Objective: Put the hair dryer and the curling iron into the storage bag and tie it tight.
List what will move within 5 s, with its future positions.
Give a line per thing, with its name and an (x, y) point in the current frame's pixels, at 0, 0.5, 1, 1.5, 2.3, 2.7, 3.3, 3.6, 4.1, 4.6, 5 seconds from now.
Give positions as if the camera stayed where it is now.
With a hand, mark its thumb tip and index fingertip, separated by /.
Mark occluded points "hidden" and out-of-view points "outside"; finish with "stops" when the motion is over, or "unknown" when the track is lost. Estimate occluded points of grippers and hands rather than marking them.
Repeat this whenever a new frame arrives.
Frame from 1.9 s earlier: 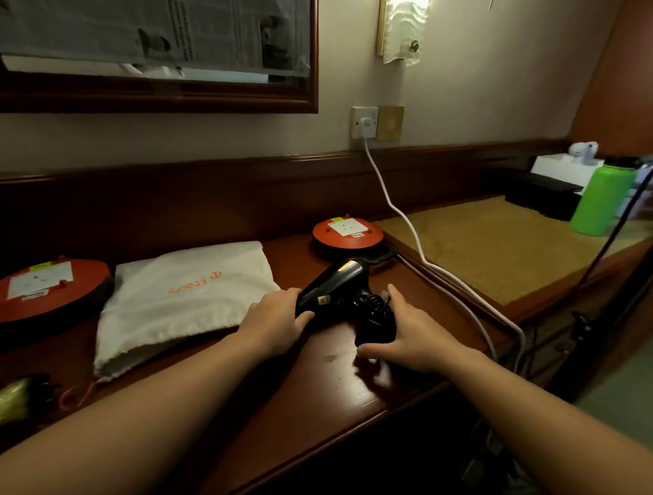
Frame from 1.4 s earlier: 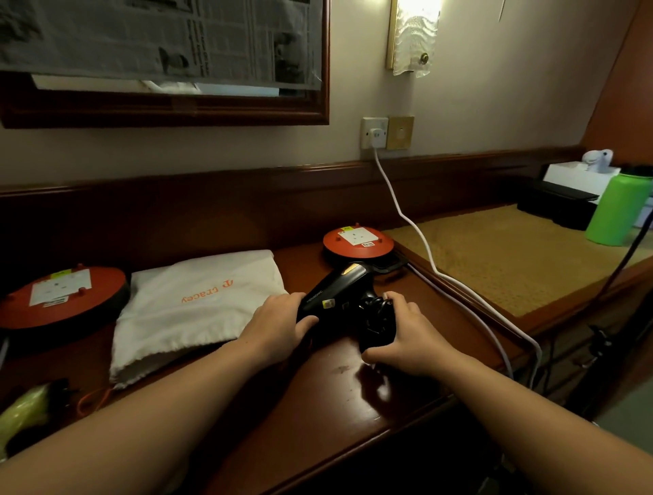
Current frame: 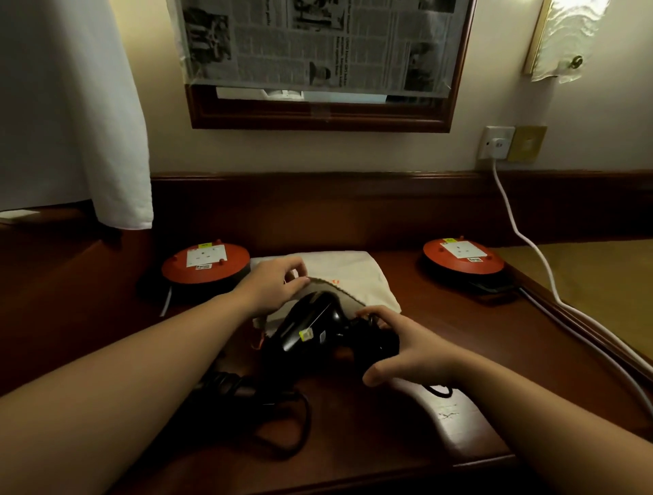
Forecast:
black hair dryer: (324, 331) (342, 308) (345, 309) (354, 309) (342, 314) (346, 323) (346, 323) (346, 323) (346, 323) (346, 323) (341, 338)
white drawstring storage bag: (337, 282) (332, 279) (326, 279) (322, 281) (316, 284) (314, 285) (322, 283) (320, 282) (323, 278) (323, 287) (331, 291)
left hand: (308, 278)/(305, 281) (314, 293)/(311, 286) (303, 293)/(298, 288) (263, 308)/(272, 305) (267, 324)/(265, 299) (279, 349)/(260, 348) (255, 317)/(266, 306) (276, 304)/(268, 312) (262, 297)/(268, 294) (271, 300)/(281, 311) (271, 298)/(273, 311)
right hand: (368, 378)/(355, 314) (342, 329)/(372, 299) (332, 322)/(372, 295) (331, 322)/(371, 292) (319, 328)/(359, 298) (378, 302)/(390, 288) (395, 288)/(396, 282) (371, 295)/(380, 290) (397, 303)/(390, 295) (346, 385)/(370, 325) (335, 377)/(367, 322)

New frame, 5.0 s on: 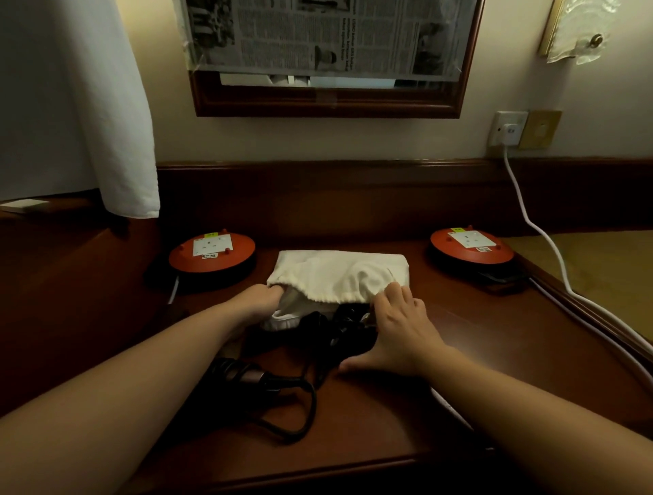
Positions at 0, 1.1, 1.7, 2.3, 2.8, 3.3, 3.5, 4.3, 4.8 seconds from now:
black hair dryer: (347, 326) (343, 310) (346, 321) (331, 323) (329, 320) (321, 303) (313, 316) hidden hidden
white drawstring storage bag: (337, 280) (338, 273) (338, 277) (337, 279) (342, 286) (346, 277) (346, 283) (336, 217) (341, 206)
left hand: (277, 287)/(279, 300) (292, 309)/(287, 307) (295, 313)/(287, 315) (287, 309)/(289, 307) (288, 308)/(283, 303) (306, 317)/(297, 313) (298, 307)/(296, 315) (233, 186)/(240, 193) (249, 106)/(245, 105)
right hand: (341, 365)/(373, 311) (351, 301)/(378, 320) (334, 373)/(373, 309) (357, 334)/(367, 308) (317, 358)/(297, 350) (328, 329)/(327, 325) (336, 322)/(336, 325) (426, 176)/(443, 195) (434, 108)/(427, 123)

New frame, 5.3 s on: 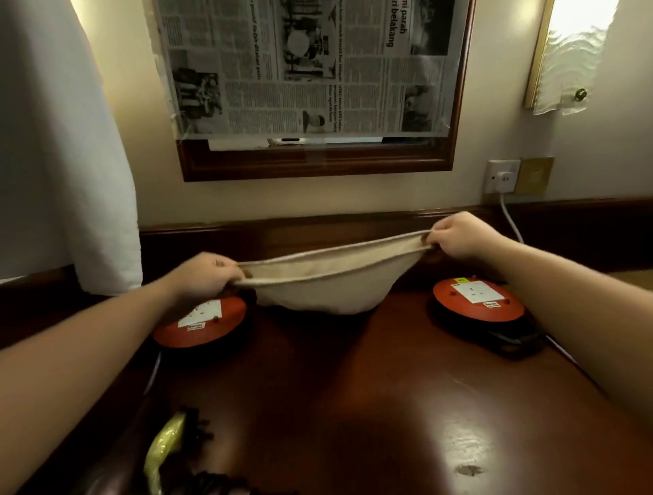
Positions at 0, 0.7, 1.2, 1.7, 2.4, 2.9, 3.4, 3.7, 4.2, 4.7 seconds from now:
white drawstring storage bag: (333, 279) (327, 385) (336, 376) (340, 378) (346, 378) (346, 377) (340, 368) (343, 374) stops
left hand: (241, 282)/(241, 295) (324, 374)/(307, 341) (327, 422)/(317, 386) (330, 433)/(319, 366) (319, 359)/(317, 326) (322, 358)/(310, 323) (346, 410)/(327, 347) (290, 398)/(277, 351) (146, 447)/(110, 420) (131, 449)/(99, 408)
right hand: (431, 240)/(426, 252) (311, 340)/(321, 319) (291, 388)/(297, 353) (294, 351)/(313, 345) (320, 346)/(343, 315) (323, 359)/(331, 318) (346, 361)/(362, 323) (295, 395)/(306, 344) outside/(186, 463) outside/(138, 449)

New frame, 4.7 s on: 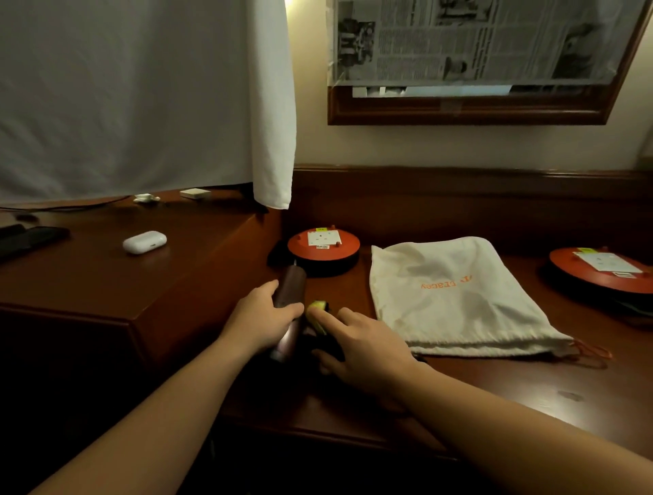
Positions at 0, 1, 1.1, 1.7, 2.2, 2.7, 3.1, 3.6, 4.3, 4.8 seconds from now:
white drawstring storage bag: (456, 299) (450, 288) (451, 285) (461, 286) (460, 281) (456, 280) (459, 284) (456, 287) (462, 288) (461, 280)
bronze hair dryer with yellow plug: (296, 327) (475, 339) (470, 341) (459, 367) (441, 336) (438, 316) (436, 325) (462, 336) (461, 332) (476, 326)
left hand: (301, 302)/(275, 276) (418, 335)/(419, 332) (416, 329)/(419, 329) (401, 288)/(415, 285) (414, 299)/(423, 294) (409, 289)/(411, 290) (418, 296)/(417, 299) (419, 303)/(419, 302) (420, 305)/(424, 302) (471, 305)/(463, 310)
right hand: (315, 349)/(309, 300) (518, 377)/(509, 321) (519, 383)/(506, 326) (514, 400)/(487, 348) (472, 351)/(461, 302) (467, 327)/(475, 292) (455, 344)/(464, 304) (522, 401)/(517, 296) (517, 381)/(521, 363) (498, 347)/(512, 345)

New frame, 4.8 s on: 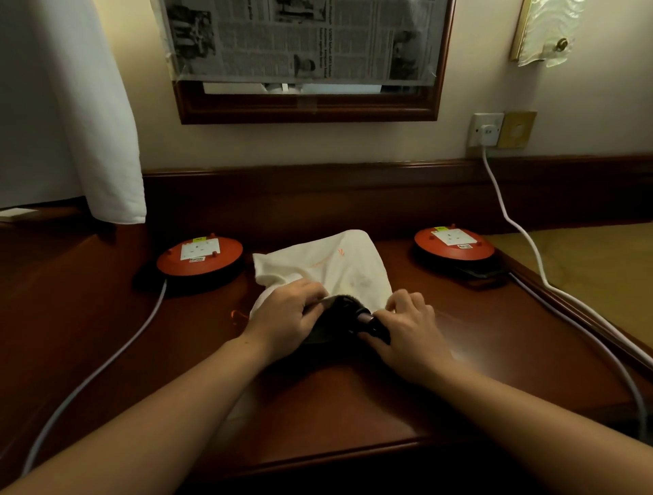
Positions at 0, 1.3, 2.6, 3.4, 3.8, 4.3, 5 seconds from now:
white drawstring storage bag: (324, 276) (329, 283) (327, 289) (328, 292) (326, 289) (324, 280) (314, 226)
bronze hair dryer with yellow plug: (342, 318) (300, 325) (300, 325) (300, 325) (300, 325) (300, 307) hidden
left hand: (330, 300)/(327, 305) (320, 311)/(315, 299) (388, 341)/(393, 331) (286, 345)/(288, 328) (239, 325)/(241, 313) (232, 314)/(237, 308) (211, 168)/(214, 168)
right hand: (364, 334)/(379, 328) (408, 322)/(404, 319) (408, 332)/(413, 330) (402, 337)/(394, 329) (401, 328)/(398, 324) (406, 303)/(410, 296) (413, 163)/(409, 164)

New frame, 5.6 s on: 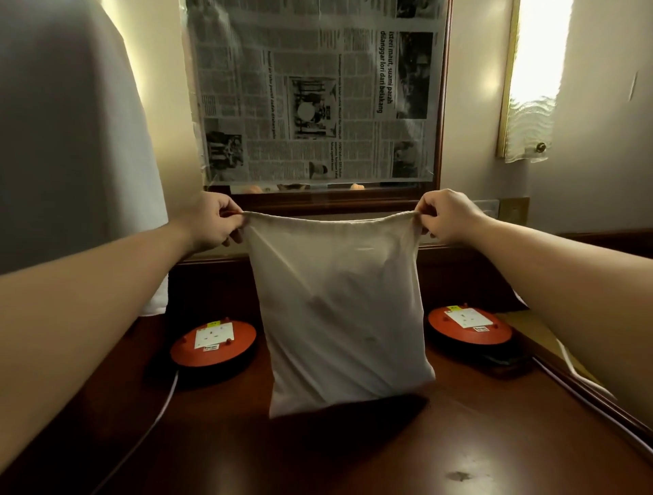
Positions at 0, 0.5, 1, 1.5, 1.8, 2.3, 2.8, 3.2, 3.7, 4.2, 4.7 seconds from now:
white drawstring storage bag: (341, 309) (337, 302) (353, 409) (355, 431) (343, 396) (337, 386) (341, 390) (338, 388) (338, 383) (341, 388) (342, 392)
left hand: (242, 218)/(240, 221) (248, 260)/(248, 259) (255, 479)/(254, 470) (357, 470)/(352, 387) (345, 429)/(336, 364) (284, 446)/(275, 439) (268, 455)/(248, 468) (281, 458)/(259, 434) (371, 440)/(372, 421) (345, 439)/(343, 425) (266, 465)/(243, 469)
right hand: (421, 218)/(417, 221) (423, 250)/(418, 249) (471, 444)/(468, 436) (365, 457)/(368, 387) (355, 419)/(359, 362) (390, 441)/(395, 411) (441, 436)/(437, 432) (423, 435)/(425, 426) (431, 426)/(427, 428) (444, 429)/(454, 426) (448, 434)/(439, 436)

